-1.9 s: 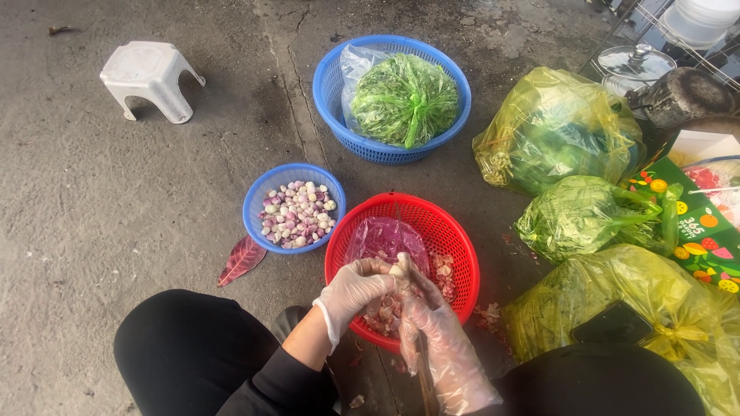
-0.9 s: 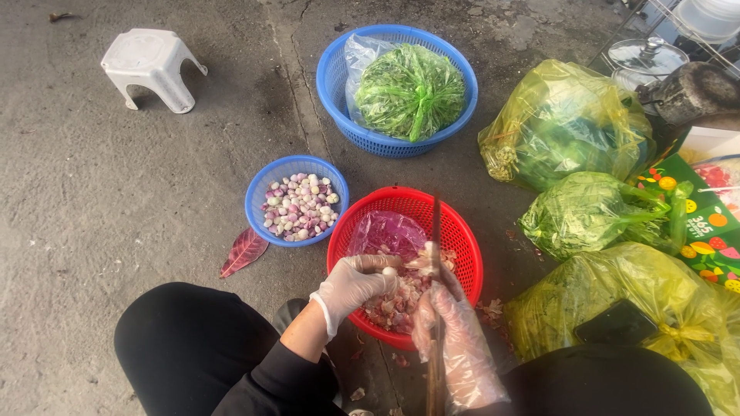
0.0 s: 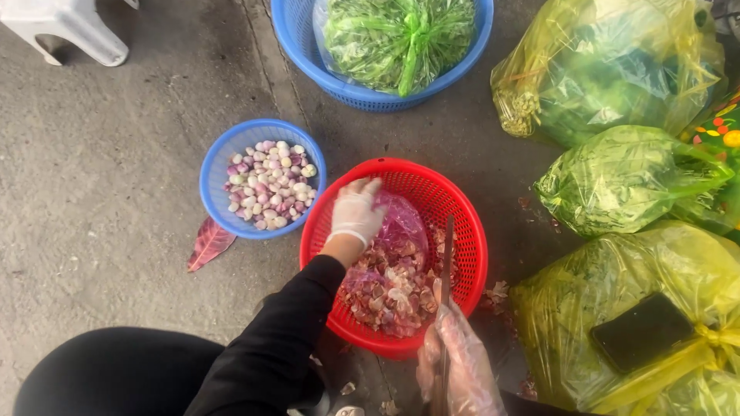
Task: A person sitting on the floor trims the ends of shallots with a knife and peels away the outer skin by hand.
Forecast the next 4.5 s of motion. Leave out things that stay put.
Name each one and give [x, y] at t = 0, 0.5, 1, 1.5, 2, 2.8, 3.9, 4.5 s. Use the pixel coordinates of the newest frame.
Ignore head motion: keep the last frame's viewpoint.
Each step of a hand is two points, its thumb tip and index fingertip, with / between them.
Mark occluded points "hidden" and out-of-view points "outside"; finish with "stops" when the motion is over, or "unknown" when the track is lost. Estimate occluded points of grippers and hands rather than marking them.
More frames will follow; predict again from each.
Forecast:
large kitchen knife: [445, 295] [457, 272] [456, 272] [451, 270] [399, 403] [394, 288] [361, 377] [397, 388]
small yellowish shallot: hidden [387, 210] [382, 199] [388, 191] [375, 301] [367, 348] [356, 335] [367, 348]
left hand: [380, 209]/[378, 183] [401, 254]/[397, 249] [390, 213]/[381, 208] [386, 192]/[384, 188] [363, 304]/[379, 291] [361, 352]/[371, 338] [361, 336]/[365, 323] [360, 353]/[380, 335]
right hand: [446, 316]/[435, 288] [459, 308]/[448, 279] [452, 313]/[441, 286] [442, 318]/[434, 271] [392, 407]/[389, 327] [400, 325]/[384, 292] outside/[375, 334] [423, 415]/outside

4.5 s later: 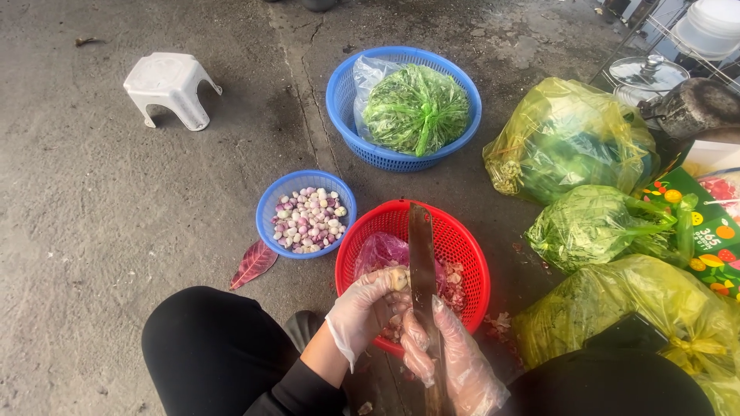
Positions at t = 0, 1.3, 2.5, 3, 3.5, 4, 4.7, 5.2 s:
large kitchen knife: [423, 283] [428, 285] [424, 284] [405, 291] [416, 289] [412, 290] [404, 291] [414, 288]
right hand: [441, 298]/[426, 338] [437, 295]/[418, 273] [428, 300]/[406, 282] [402, 308]/[400, 274] [434, 296]/[420, 336] [420, 302]/[399, 286] [412, 303]/[394, 284] [420, 297]/[399, 286]

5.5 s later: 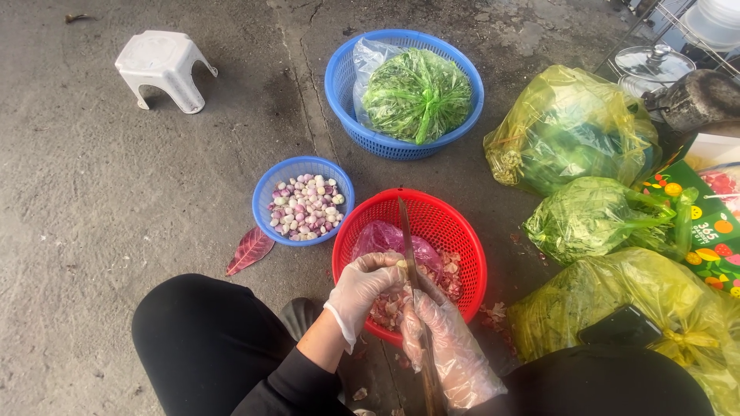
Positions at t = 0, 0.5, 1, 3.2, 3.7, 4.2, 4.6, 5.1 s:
large kitchen knife: [413, 280] [422, 275] [417, 278] hidden [410, 280] [419, 275] [455, 273] [464, 277]
small yellowish shallot: [401, 268] [404, 267] [398, 272] [393, 272] [393, 276] [392, 272] [387, 268] [375, 265]
left hand: [401, 272]/[398, 265] [399, 275]/[398, 267] [403, 283]/[401, 268] [391, 284]/[395, 267] [400, 286]/[396, 266] [395, 285]/[402, 261] [389, 273]/[394, 268] [373, 258]/[384, 255]

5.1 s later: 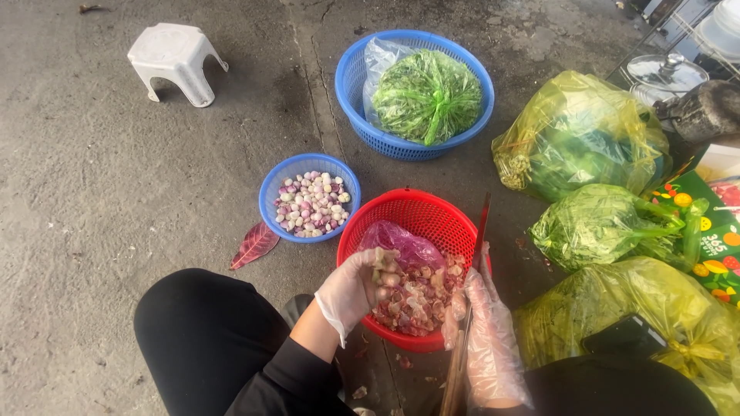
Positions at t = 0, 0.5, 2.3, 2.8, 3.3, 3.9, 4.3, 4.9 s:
large kitchen knife: [472, 281] [481, 283] hidden hidden [433, 281] [425, 283] [420, 285] [433, 280]
plump pale shallot: hidden hidden [420, 236] [377, 250] [401, 266] [405, 265] [408, 269] [404, 277]
left hand: [378, 258]/[390, 256] [407, 248]/[404, 250] [417, 244]/[428, 250] [407, 251]/[420, 243] [395, 264]/[409, 274] [394, 265]/[410, 266] [407, 279]/[413, 264] [397, 278]/[424, 269]
right hand: [475, 277]/[479, 247] [493, 277]/[474, 292] unknown

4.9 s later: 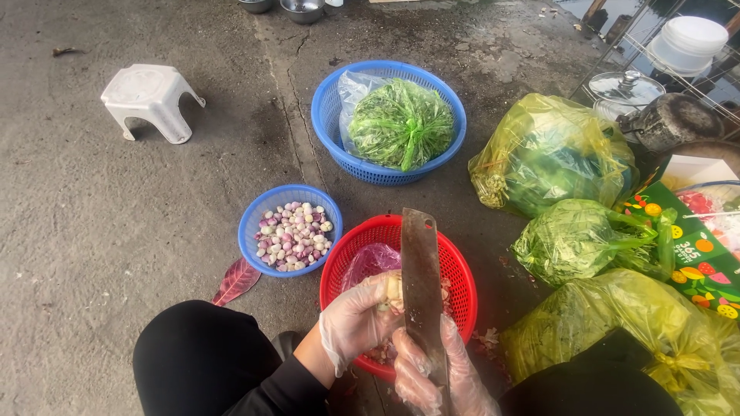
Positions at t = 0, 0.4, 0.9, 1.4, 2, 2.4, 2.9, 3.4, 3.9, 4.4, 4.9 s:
large kitchen knife: [422, 289] [410, 293] [452, 285] [411, 294] [416, 295] [418, 298] [423, 311] [411, 290] [404, 283] [397, 288] [433, 290]
plump pale shallot: [394, 288] [395, 281] [381, 277] [392, 280] [399, 283] [395, 285] [397, 292] [396, 295] stops
left hand: [388, 290]/[412, 279] [403, 288]/[411, 292] [382, 282]/[392, 280] [396, 282]/[395, 288] [401, 299]/[400, 283] [395, 299]/[397, 290] [396, 308]/[399, 297] [393, 307]/[399, 293] [398, 302]/[400, 295] [389, 309]/[397, 291] [391, 311]/[401, 278]
right hand: [449, 319]/[428, 360] [420, 319]/[390, 290] [465, 305]/[443, 329] [415, 329]/[404, 276] [425, 322]/[404, 284] [426, 327]/[416, 276] [409, 323]/[405, 277] [421, 326]/[404, 273] [414, 325]/[402, 284] [417, 325]/[391, 290] [447, 308]/[423, 293]

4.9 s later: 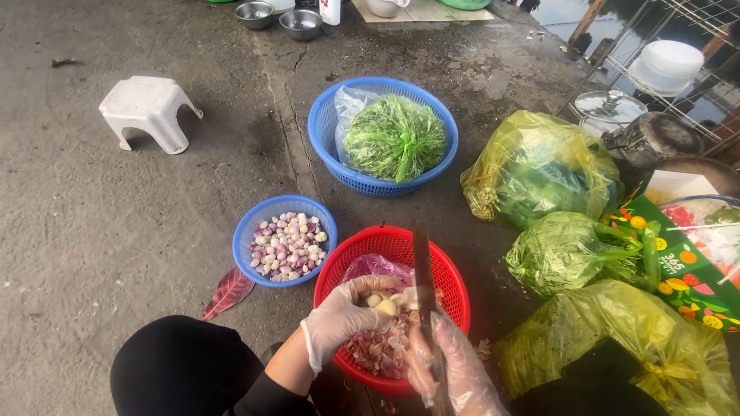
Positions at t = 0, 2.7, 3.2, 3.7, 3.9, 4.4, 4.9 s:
large kitchen knife: [425, 300] hidden hidden [495, 257] [492, 254] [492, 250] [433, 300]
left hand: [385, 321]/[395, 289] [405, 318]/[407, 303] [394, 325]/[394, 313] [375, 334]/[390, 318] [385, 302]/[393, 296] [381, 293]/[388, 287] [392, 306]/[398, 290]

